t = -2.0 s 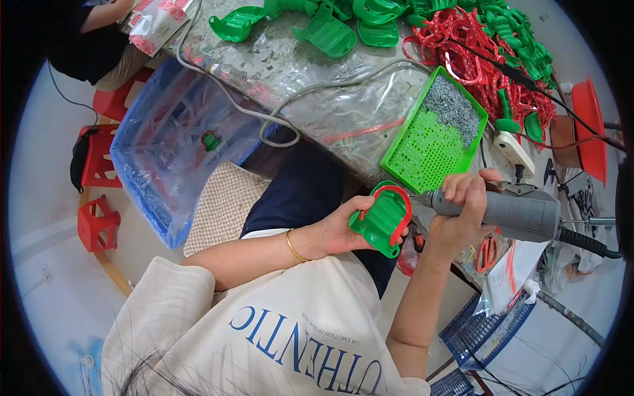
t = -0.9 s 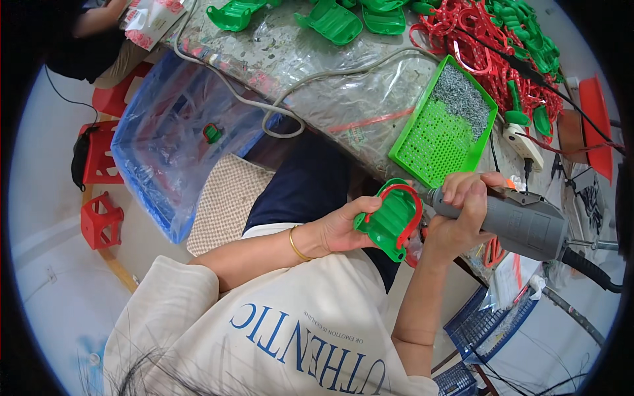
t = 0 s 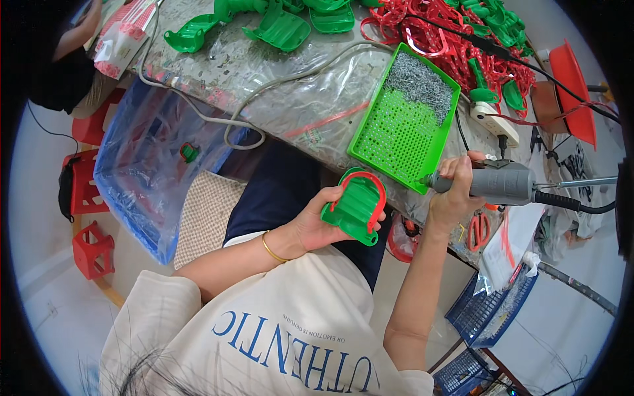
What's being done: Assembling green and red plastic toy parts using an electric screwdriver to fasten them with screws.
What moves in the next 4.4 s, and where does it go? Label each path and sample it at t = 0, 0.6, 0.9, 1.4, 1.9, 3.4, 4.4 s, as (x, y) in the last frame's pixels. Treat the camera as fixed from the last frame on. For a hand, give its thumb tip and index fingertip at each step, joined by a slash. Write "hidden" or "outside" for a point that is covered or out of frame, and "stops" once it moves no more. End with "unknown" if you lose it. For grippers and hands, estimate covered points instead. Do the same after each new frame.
gray electric screwdriver: (487, 182) (500, 192) (488, 221) (469, 229) (464, 228) (529, 224) (483, 170)
left hand: (341, 185)/(377, 196) (344, 185)/(379, 194) (341, 185)/(377, 193) (341, 187)/(375, 194) (341, 189)/(374, 194) (343, 198)/(377, 200) (336, 189)/(375, 195)
right hand: (462, 157)/(468, 151) (476, 163)/(484, 156) (457, 195)/(468, 175) (430, 205)/(441, 181) (426, 206)/(436, 184) (494, 197)/(503, 172) (451, 146)/(458, 137)

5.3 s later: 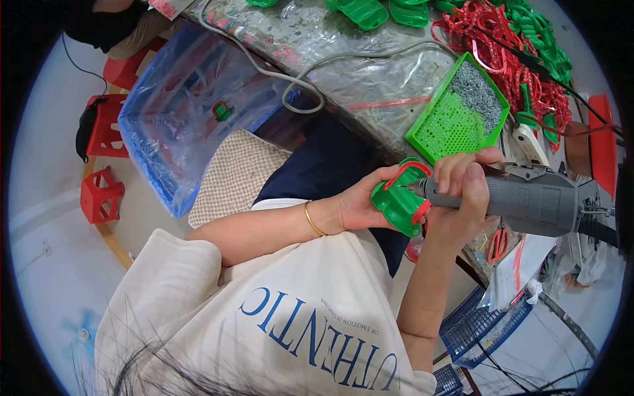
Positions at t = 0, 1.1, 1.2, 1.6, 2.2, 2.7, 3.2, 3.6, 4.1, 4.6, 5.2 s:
gray electric screwdriver: (510, 199) (458, 194) (451, 195) (456, 198) hidden (614, 175) hidden hidden hidden hidden hidden
green toy seat with red rail: (401, 198) (399, 202) (399, 203) (394, 206) (400, 200) (315, 146) (271, 135) (244, 129) (219, 124) stops
green plastic toy seat: (262, 2) (262, 2) (262, 2) (262, 2) (262, 2) (262, 2) (262, 2) outside (403, 133) (393, 176) (400, 201)
right hand: (472, 167)/(480, 145) (447, 166)/(456, 148) (445, 168)/(454, 151) (433, 170)/(443, 156) (554, 206)/(562, 168) (577, 148)/(579, 137) (570, 177)/(580, 166) (469, 172)/(471, 162) (435, 140)/(438, 122) (458, 182)/(467, 173) (516, 96)/(520, 86)

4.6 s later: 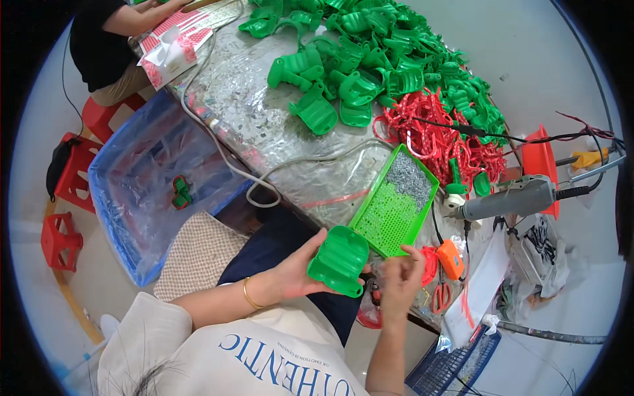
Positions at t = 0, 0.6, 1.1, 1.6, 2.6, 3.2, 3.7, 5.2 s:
green plastic toy seat: (339, 260) (347, 278) (354, 286) (355, 271) (370, 258) (368, 252) (365, 255) (355, 262)
red U-shaped plastic rail: hidden hidden hidden hidden (378, 235) (383, 251) (375, 252) (367, 251)
left hand: (325, 230)/(359, 244) (339, 250)/(363, 264) (353, 266)/(368, 263) (348, 245)/(371, 259) (368, 248)/(376, 231) (361, 252)/(368, 223) (363, 261)/(370, 225) (356, 274)/(366, 234)
right hand: (394, 257)/(401, 248) (446, 170)/(449, 161) (430, 158)/(432, 149) (500, 184)/(498, 181) (392, 257)/(393, 253) (388, 251)/(387, 250) (384, 252)/(383, 251) (377, 259)/(378, 261)

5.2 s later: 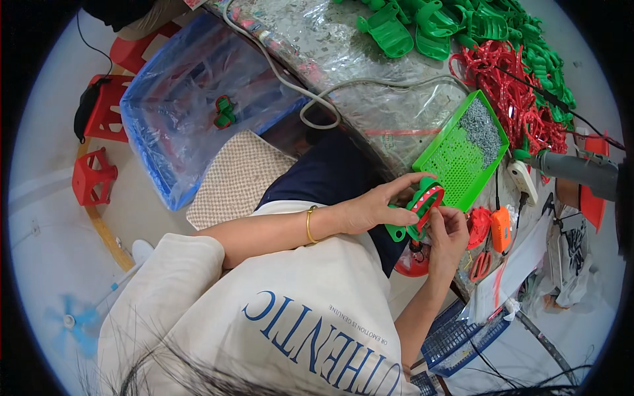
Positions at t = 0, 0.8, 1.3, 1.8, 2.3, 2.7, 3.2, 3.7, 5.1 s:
gray electric screwdriver: (580, 171) (580, 171) (593, 186) (578, 251) (521, 222) (516, 215) (515, 213) (512, 214) (502, 219)
green plastic toy seat: (417, 209) (405, 214) (400, 225) (402, 220) (402, 216) (401, 216) hidden hidden (400, 220)
red U-shaped plastic rail: (429, 198) (422, 185) (420, 200) (421, 195) (421, 194) (420, 192) hidden hidden (418, 193)
left hand: (416, 223)/(432, 179) (399, 192)/(427, 208) (397, 207)/(418, 222) (398, 200)/(418, 215) stops
right hand: (435, 209)/(436, 210) (434, 219)/(443, 195) (570, 177)/(581, 159) (559, 219)/(560, 197) (500, 190)/(504, 185) (498, 187)/(502, 182) (497, 186)/(502, 182) (497, 188)/(503, 186) (484, 196)/(495, 186)

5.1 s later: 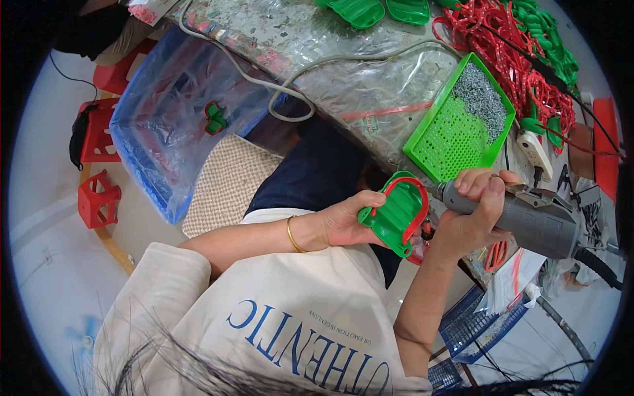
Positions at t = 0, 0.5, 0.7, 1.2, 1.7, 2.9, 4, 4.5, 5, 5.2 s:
gray electric screwdriver: (515, 215) (549, 237) (545, 223) (525, 203) (523, 200) (504, 266) (486, 278) (550, 214) (523, 179) (521, 180)
green plastic toy seat: (395, 214) (388, 211) (391, 212) (392, 208) (391, 207) (389, 211) (387, 217) (382, 214) (379, 210) (380, 208)
red U-shaped plastic rail: (413, 181) (408, 181) (412, 183) (412, 180) (411, 178) (407, 179) (405, 183) (402, 185) (398, 178) (399, 176)
left hand: (385, 192)/(416, 202) (381, 196)/(413, 206) (381, 194)/(414, 209) (380, 188)/(413, 204) (380, 189)/(413, 204) (380, 191)/(412, 200) (375, 196)/(408, 206) (367, 194)/(403, 204) (363, 187)/(401, 197) (364, 186)/(404, 199)
right hand: (491, 179)/(504, 164) (536, 203)/(545, 184) (532, 189)/(539, 177) (506, 171)/(513, 166) (506, 169)/(512, 164) (482, 236)/(495, 214) (467, 250)/(479, 231) (536, 184)/(541, 172) (503, 151)/(509, 144) (503, 151)/(508, 144)

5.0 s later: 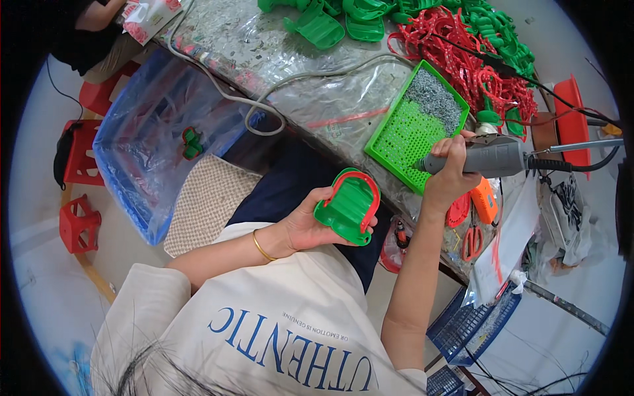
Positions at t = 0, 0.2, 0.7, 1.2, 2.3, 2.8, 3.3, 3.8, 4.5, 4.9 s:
gray electric screwdriver: (479, 158) (479, 160) (479, 162) (490, 190) (450, 192) (448, 199) (548, 174) (552, 157) (524, 42) (524, 42)
green plastic toy seat: (349, 207) (350, 206) (348, 205) (355, 204) (355, 210) (355, 215) (343, 203) (260, 171) (188, 157) (188, 157)
red U-shaped plastic rail: (364, 176) (364, 174) (362, 173) (365, 172) (363, 175) (362, 180) (355, 169) (263, 137) hidden hidden
green plastic toy seat: (318, 28) (318, 28) (318, 28) (318, 28) (318, 28) (318, 28) (318, 28) (318, 28) (318, 28) (363, 158)
left hand: (331, 185)/(369, 195) (333, 184)/(371, 196) (332, 183)/(370, 195) (341, 182)/(374, 191) (343, 186)/(372, 193) (345, 190)/(371, 199) (323, 183)/(367, 190) (230, 160)/(276, 151) (290, 38)/(292, 15) (317, 172)/(323, 168)
right hand: (456, 137)/(461, 130) (456, 137)/(460, 131) (453, 136)/(458, 132) (454, 170)/(459, 148) (398, 172)/(405, 149) (391, 179)/(395, 161) (539, 150)/(534, 129) (552, 160)/(557, 149) (458, 187)/(461, 180) (414, 199)/(408, 180)

